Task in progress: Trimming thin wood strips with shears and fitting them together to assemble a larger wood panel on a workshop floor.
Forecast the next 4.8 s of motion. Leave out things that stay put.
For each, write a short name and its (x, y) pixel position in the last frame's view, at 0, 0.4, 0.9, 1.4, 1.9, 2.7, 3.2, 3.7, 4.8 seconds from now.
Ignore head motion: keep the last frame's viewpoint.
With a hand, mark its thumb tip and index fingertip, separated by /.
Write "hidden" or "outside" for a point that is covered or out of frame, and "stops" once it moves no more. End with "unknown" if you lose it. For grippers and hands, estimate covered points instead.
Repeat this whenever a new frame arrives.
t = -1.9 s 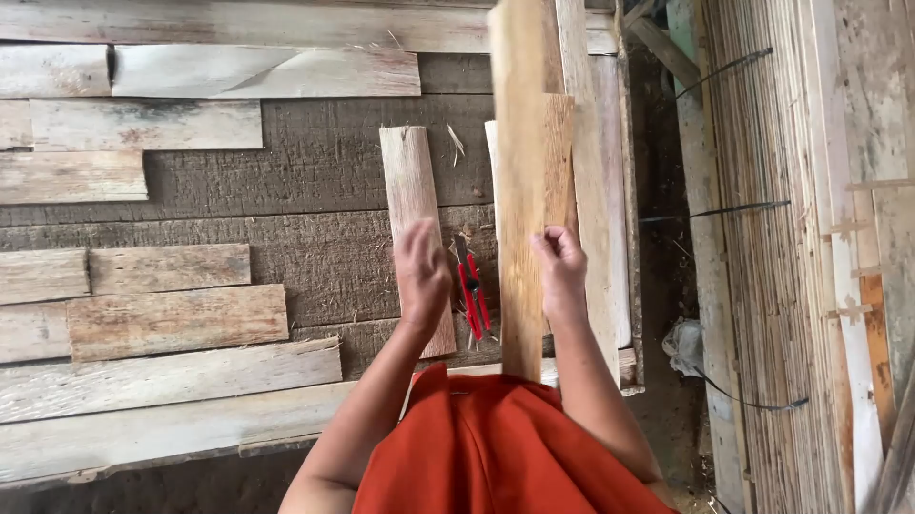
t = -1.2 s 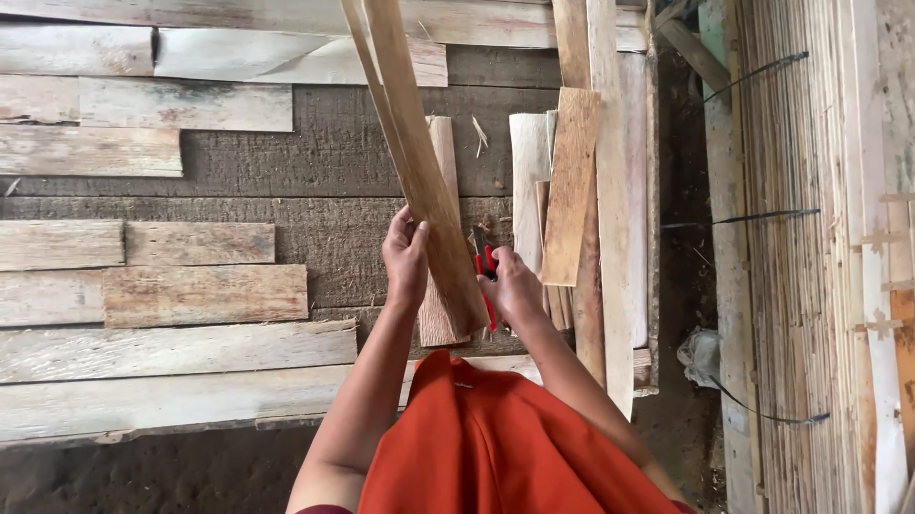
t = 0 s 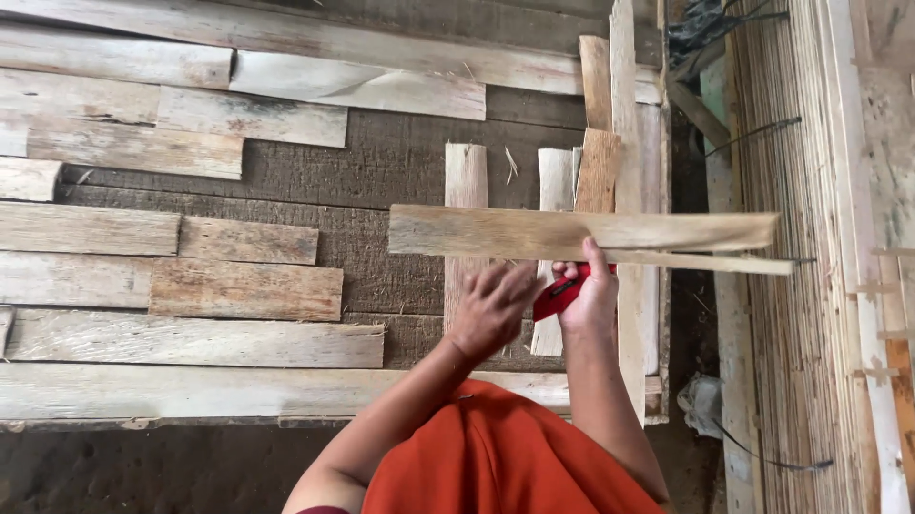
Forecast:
long tan wood strip: (583, 231) (547, 231) (361, 207) (316, 204) (380, 186) (395, 182) (390, 174) (376, 170) (376, 170)
red-handled cutter: (560, 293) (553, 292) (482, 274) (461, 279) (509, 266) (466, 248) (489, 237) (449, 258) (452, 262)
pinkish wood strip with one dark-stained side: (466, 261) (466, 261) (466, 261) (455, 246) (518, 218) (459, 206) (490, 197) (445, 214) (524, 215)
left hand: (511, 291)/(544, 282) (494, 242)/(500, 255) (375, 209)/(378, 209) (321, 217)/(329, 223) (392, 200)/(391, 212) (375, 195)/(378, 214) (419, 202)/(427, 168) (418, 202)/(421, 159) (438, 212)/(434, 169)
right hand: (582, 240)/(578, 248) (570, 235)/(568, 257) (448, 289)/(478, 253) (432, 294)/(480, 245) (477, 278)/(536, 235) (443, 271)/(478, 213) (465, 257)/(506, 207) (436, 281)/(462, 225) (441, 283)/(458, 258)

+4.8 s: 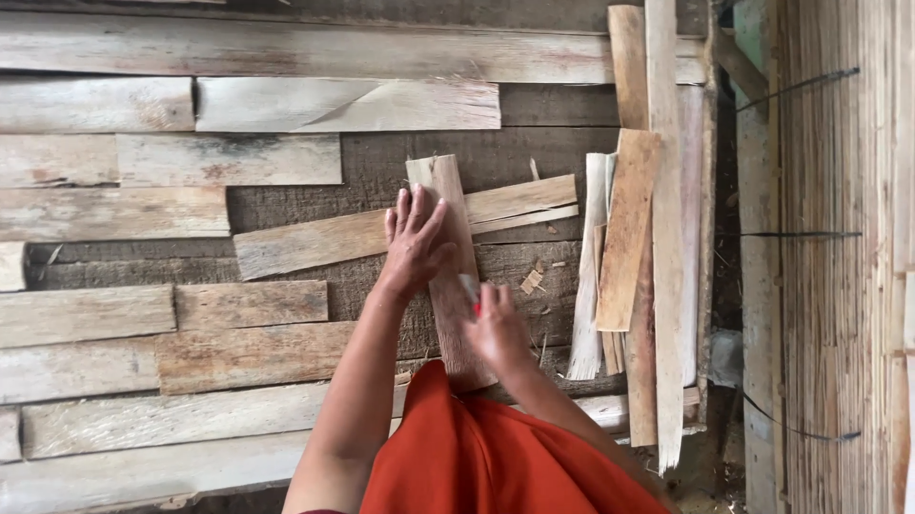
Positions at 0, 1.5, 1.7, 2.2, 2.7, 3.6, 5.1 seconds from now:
red-handled cutter: (476, 306) (473, 294) (528, 279) (628, 270) (481, 288) (504, 284) (481, 241)
pinkish wood strip with one dark-stained side: (452, 273) (452, 273) (452, 273) (589, 256) stops
short orange-brown wood strip: (626, 230) (452, 229) (453, 241) stops
left hand: (455, 251)/(445, 203) (440, 235)/(439, 201) (447, 241)/(439, 203) (454, 249)/(438, 201) (454, 247)/(440, 200) (461, 257)/(447, 203) (464, 254)/(460, 201)
right hand: (465, 324)/(481, 294) (453, 305)/(482, 249) (510, 279)/(538, 258) (618, 279)/(636, 265) (468, 298)/(483, 269) (488, 267)/(500, 258) (478, 251)/(484, 235)

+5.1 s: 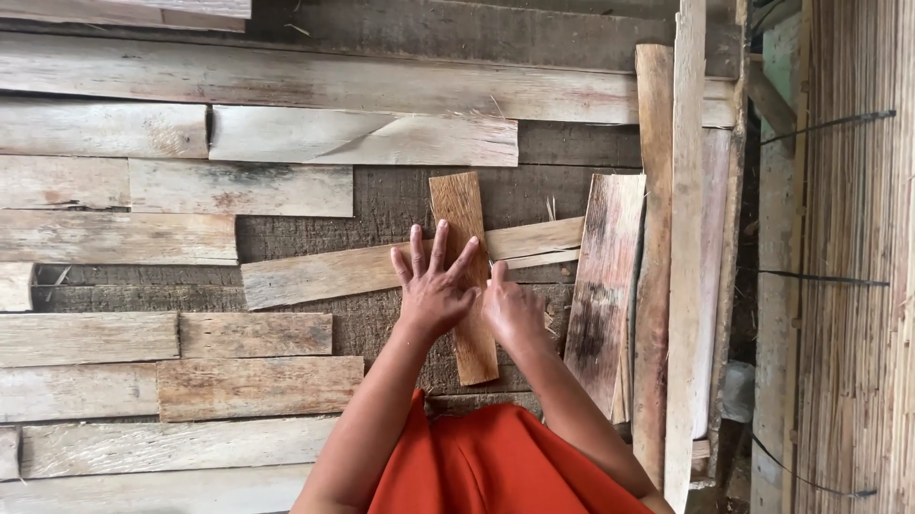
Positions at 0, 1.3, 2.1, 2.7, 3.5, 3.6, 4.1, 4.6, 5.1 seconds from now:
red-handled cutter: (495, 280) (501, 295) (491, 256) (492, 280) (493, 247) (492, 244) (490, 265) (492, 280) (497, 288)
right hand: (492, 291)/(499, 273) (499, 308)/(503, 294) (488, 281)/(495, 269) (488, 300)/(495, 296) (485, 266)/(495, 261) (484, 265)/(493, 260) (485, 290)/(501, 275) (488, 301)/(494, 299) (496, 306)/(499, 304)

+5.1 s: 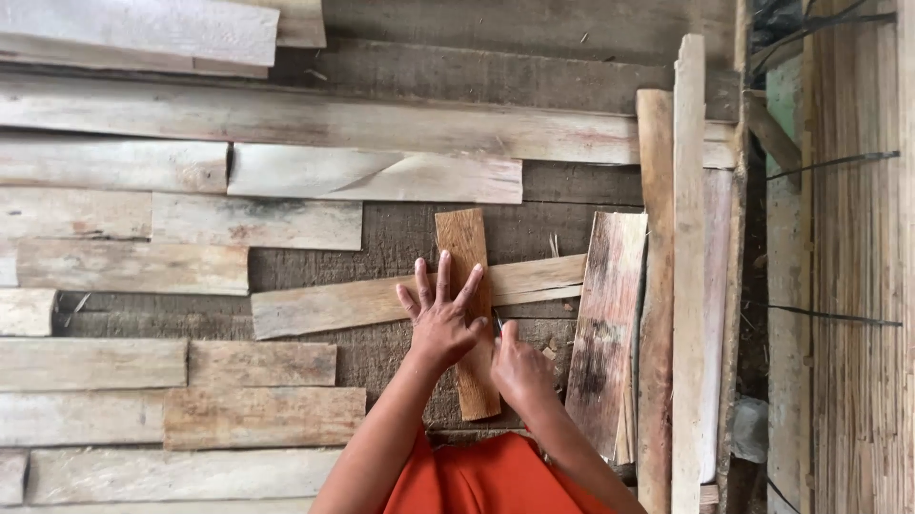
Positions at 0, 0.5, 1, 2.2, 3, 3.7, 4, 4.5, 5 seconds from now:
long tan wood strip: (395, 300) (395, 300) (395, 300) (395, 300) (395, 300) (348, 329) (334, 330) (376, 344) (320, 468)
red-handled cutter: (499, 328) (494, 278) (498, 329) (535, 402) stops
short orange-brown wood strip: (469, 314) (469, 314) (469, 314) (469, 314) (469, 314) (500, 304) (564, 281) stops
short split tan wood offcut: hidden hidden hidden (538, 293) (577, 238) stops
left hand: (484, 324)/(479, 268) (481, 323)/(481, 269) (483, 325)/(478, 268) (481, 326)/(461, 260) (462, 313)/(448, 262) (432, 324)/(448, 271) (432, 323)/(448, 274) (442, 363)/(398, 346) (382, 383)/(368, 353)
right hand: (499, 342)/(502, 341) (490, 297)/(497, 287) (494, 351)/(503, 338) (533, 311)/(529, 300) (517, 285)/(537, 255) (474, 333)/(505, 272) (534, 310)/(564, 269) (532, 323)/(536, 310) (515, 362)/(526, 355)

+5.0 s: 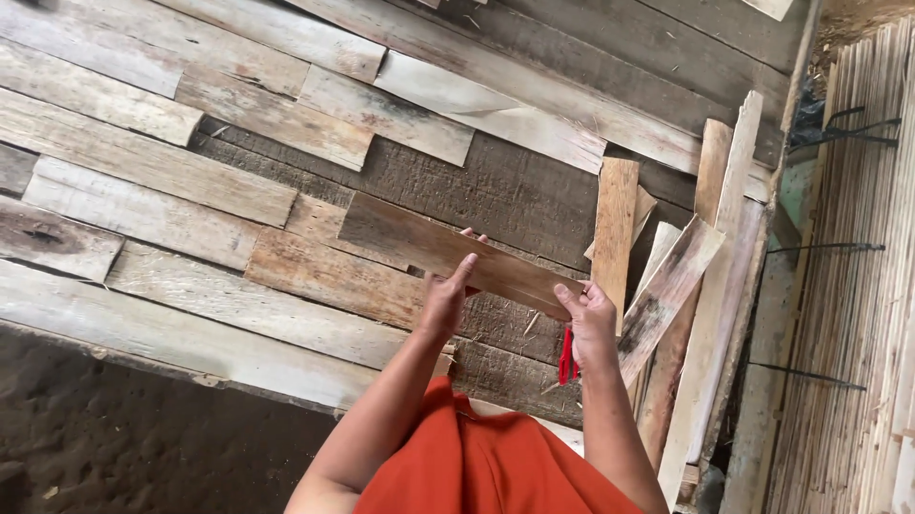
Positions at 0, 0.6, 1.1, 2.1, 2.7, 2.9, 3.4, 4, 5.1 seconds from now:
long tan wood strip: (460, 258) (391, 269) (308, 205) (238, 129) (236, 124) (244, 127) (250, 133) stops
left hand: (478, 253)/(462, 235) (420, 249)/(417, 266) (367, 224)/(368, 234) (192, 148)/(199, 121) (207, 140)/(199, 114) (204, 143)/(201, 112) (216, 136)/(211, 107) (209, 133)/(198, 96) (217, 138)/(195, 97)
right hand: (572, 288)/(580, 287) (494, 294)/(516, 281) (420, 269)/(422, 232) (372, 220)/(367, 179) (358, 216)/(354, 174) (360, 215)/(360, 173) (368, 215)/(370, 172) (356, 209)/(359, 165) (315, 168)/(305, 145)

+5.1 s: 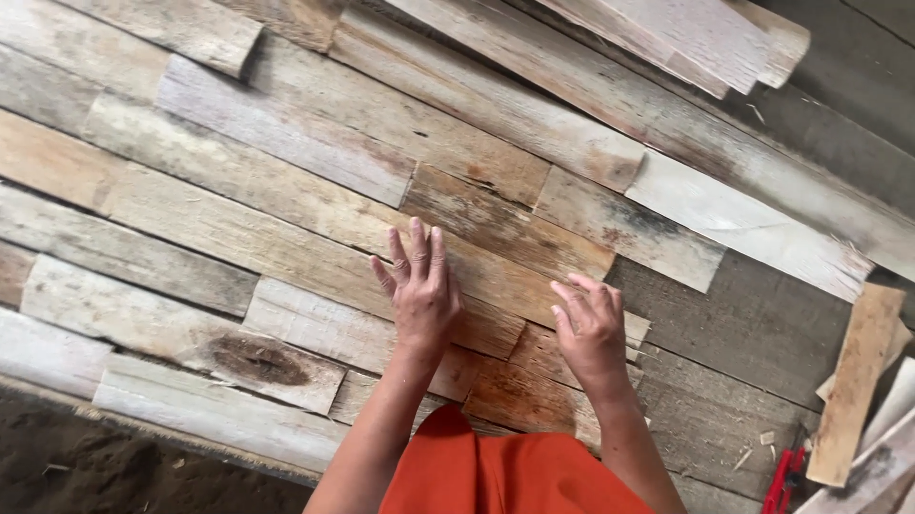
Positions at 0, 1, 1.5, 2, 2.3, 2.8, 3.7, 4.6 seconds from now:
long tan wood strip: (508, 286) (522, 293) stops
pinkish wood strip with one dark-stained side: (884, 474) (884, 474) (884, 474) (884, 474) (884, 474) (884, 474) (884, 474) (835, 419)
short orange-brown wood strip: (855, 385) (855, 385) (855, 385) (855, 385) (855, 385) (855, 385) (876, 394) outside
left hand: (451, 271)/(437, 229) (521, 280)/(514, 234) (521, 281)/(514, 235) (523, 282)/(514, 235) (525, 286)/(528, 243) (547, 354)/(551, 311) outside/(785, 513) (824, 496)/(813, 458)
right hand: (556, 309)/(553, 287) (593, 341)/(611, 306) (661, 350)/(659, 318) (629, 349)/(644, 321) (633, 381)/(650, 356) (618, 401)/(642, 365) (817, 485)/(851, 484) outside/(849, 503)

